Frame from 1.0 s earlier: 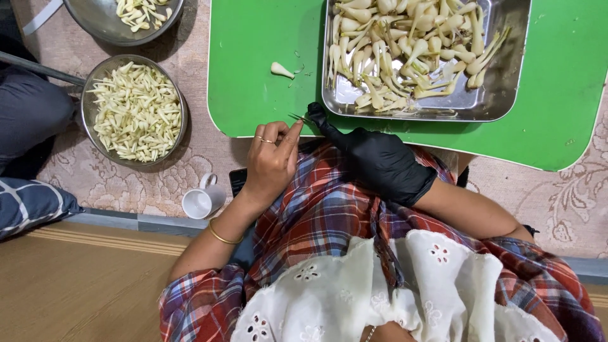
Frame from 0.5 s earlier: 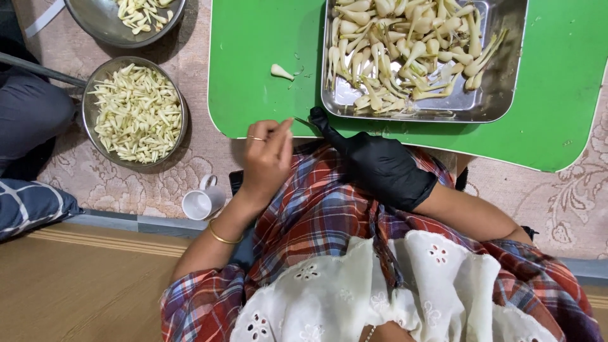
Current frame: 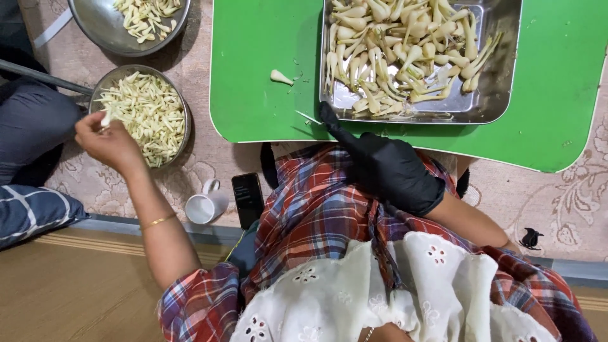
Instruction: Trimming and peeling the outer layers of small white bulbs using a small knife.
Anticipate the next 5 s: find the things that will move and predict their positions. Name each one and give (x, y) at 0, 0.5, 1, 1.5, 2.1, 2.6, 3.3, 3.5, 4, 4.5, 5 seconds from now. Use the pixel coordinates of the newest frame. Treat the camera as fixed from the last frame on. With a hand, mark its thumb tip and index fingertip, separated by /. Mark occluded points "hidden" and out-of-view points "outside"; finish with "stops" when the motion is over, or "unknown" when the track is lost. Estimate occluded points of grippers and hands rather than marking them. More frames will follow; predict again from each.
small knife with orange handle: (317, 123) (405, 109) (489, 91) (400, 138) (401, 139) (414, 141) (387, 136) (387, 139) (397, 142) (398, 144) (389, 144)
small white bulb: (279, 77) (279, 77) (276, 73) (376, 108) (386, 123) (391, 126) (391, 145) (384, 143) (379, 130) (389, 125) (380, 133)
left hand: (114, 127)/(101, 113) (238, 76)/(236, 45) (271, 78)/(273, 71) (373, 124)/(372, 93) (388, 142)/(387, 129) (396, 149)/(395, 133) (400, 155)/(391, 138) (393, 151)/(387, 134) (390, 141)/(386, 113) (376, 136)/(382, 115) (376, 150)/(376, 124)
right hand: (356, 170)/(328, 121) (400, 130)/(411, 74) (479, 107)/(471, 81) (407, 155)/(400, 115) (417, 160)/(403, 127) (420, 157)/(421, 117) (411, 161)/(398, 131) (413, 157)/(398, 126) (432, 161)/(417, 128) (422, 138)/(404, 112) (426, 167)/(400, 136)

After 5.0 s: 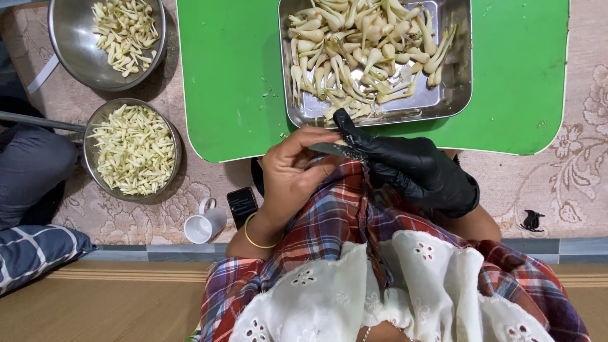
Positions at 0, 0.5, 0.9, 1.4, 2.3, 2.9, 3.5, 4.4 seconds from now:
small knife with orange handle: (351, 153) (355, 168) (350, 166) (415, 90) (356, 143) (355, 157) (352, 154) (346, 155)
left hand: (339, 160)/(335, 136) (325, 154)/(312, 142) (329, 150)/(323, 137) (338, 157)/(339, 128) (347, 165)/(341, 130) (344, 159)/(339, 121) (342, 165)/(336, 126) (334, 152)/(323, 124)
right hand: (388, 171)/(362, 143) (371, 178)/(347, 151) (361, 177)/(346, 156) (419, 114)/(408, 80) (369, 166)/(356, 136) (366, 161)/(349, 132) (364, 160)/(349, 134) (368, 168)/(350, 145)

